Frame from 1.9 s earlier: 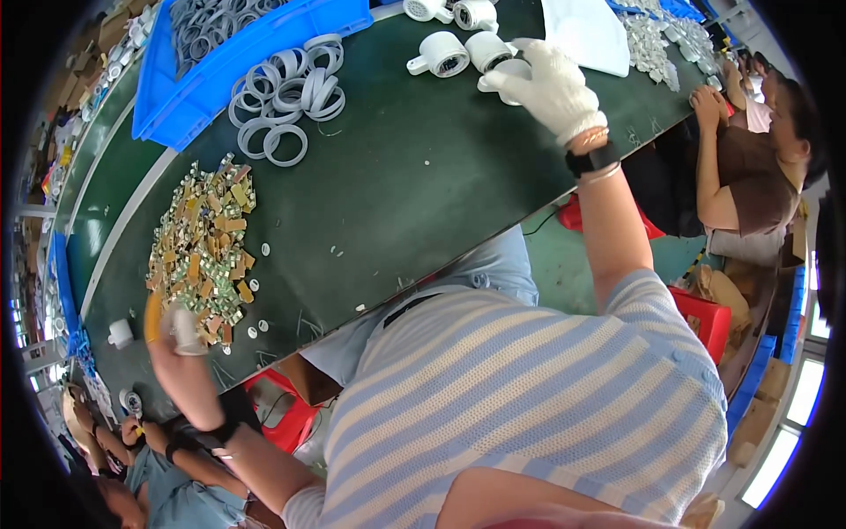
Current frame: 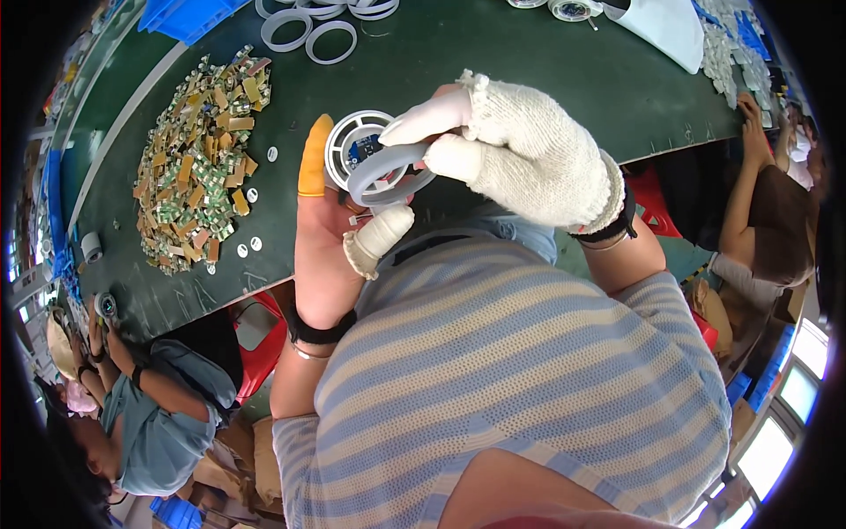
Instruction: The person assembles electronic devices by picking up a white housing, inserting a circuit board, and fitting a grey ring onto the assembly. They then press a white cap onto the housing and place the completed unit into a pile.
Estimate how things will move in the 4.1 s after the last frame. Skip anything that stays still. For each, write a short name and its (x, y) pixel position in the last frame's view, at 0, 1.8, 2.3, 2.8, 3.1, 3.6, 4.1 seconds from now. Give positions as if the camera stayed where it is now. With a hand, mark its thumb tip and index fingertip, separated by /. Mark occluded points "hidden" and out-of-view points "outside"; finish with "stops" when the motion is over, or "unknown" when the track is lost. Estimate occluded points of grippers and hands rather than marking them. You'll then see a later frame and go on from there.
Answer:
white cylindrical housing: (361, 148) (464, 78) (490, 74) (506, 59) (493, 60) (461, 149) (463, 162)
grey plastic ring: (390, 176) (477, 69) (494, 68) (500, 54) (496, 49) hidden hidden
small green circuit board: hidden hidden hidden hidden (347, 154) (400, 177) (408, 188)
left hand: (410, 216)/(328, 122) (203, 189)/(189, 180) (241, 169)/(231, 168) (261, 168)/(251, 164) (341, 171)/(329, 145) (398, 199)/(393, 165) (405, 204)/(393, 177)
right hand: (436, 152)/(396, 137) (455, 56)/(458, 37) (498, 98)/(480, 71) (503, 110)/(504, 93) (490, 89)/(493, 77) (436, 176)/(441, 162) (439, 189)/(447, 175)

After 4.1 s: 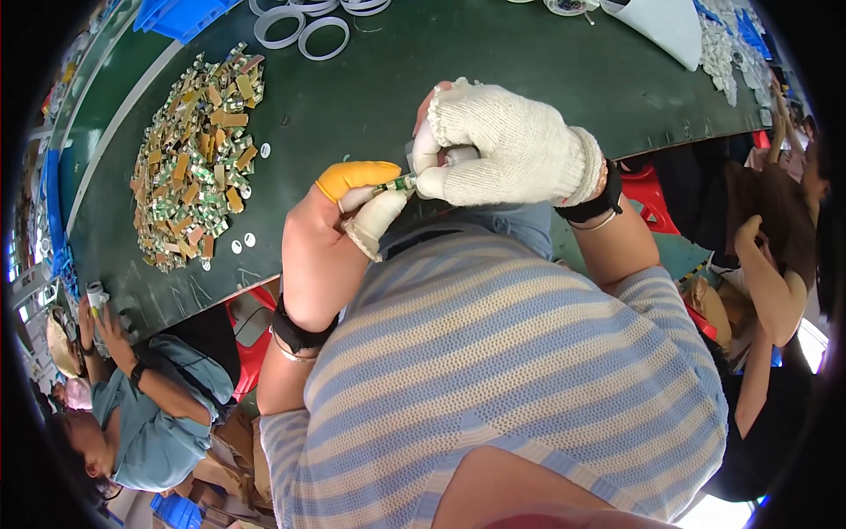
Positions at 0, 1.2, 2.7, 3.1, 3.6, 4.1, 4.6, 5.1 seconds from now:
white cylindrical housing: (456, 157) (449, 153) (88, 254) stops
white cylindrical housing: outside outside (294, 178) (335, 200) (332, 147) (339, 149) (339, 152) (392, 168)
grey plastic ring: (324, 38) (324, 38) (332, 57) (391, 142) (376, 150) (359, 171) (356, 173) (395, 161)
small green circuit board: (399, 184) (377, 187) hidden hidden hidden hidden hidden hidden
left hand: (396, 200)/(384, 172) (369, 210)/(359, 176) (233, 202)/(288, 160) (362, 229)/(336, 153) (289, 172)/(322, 122) (394, 209)/(308, 120) (393, 211)/(302, 124) (428, 227)/(389, 137)
right hand: (430, 184)/(438, 170) (407, 198)/(409, 171) (365, 70)/(369, 66) (439, 159)/(420, 134) (428, 153)/(410, 141) (412, 170)/(398, 146) (408, 171)/(395, 147) (369, 212)/(363, 139)

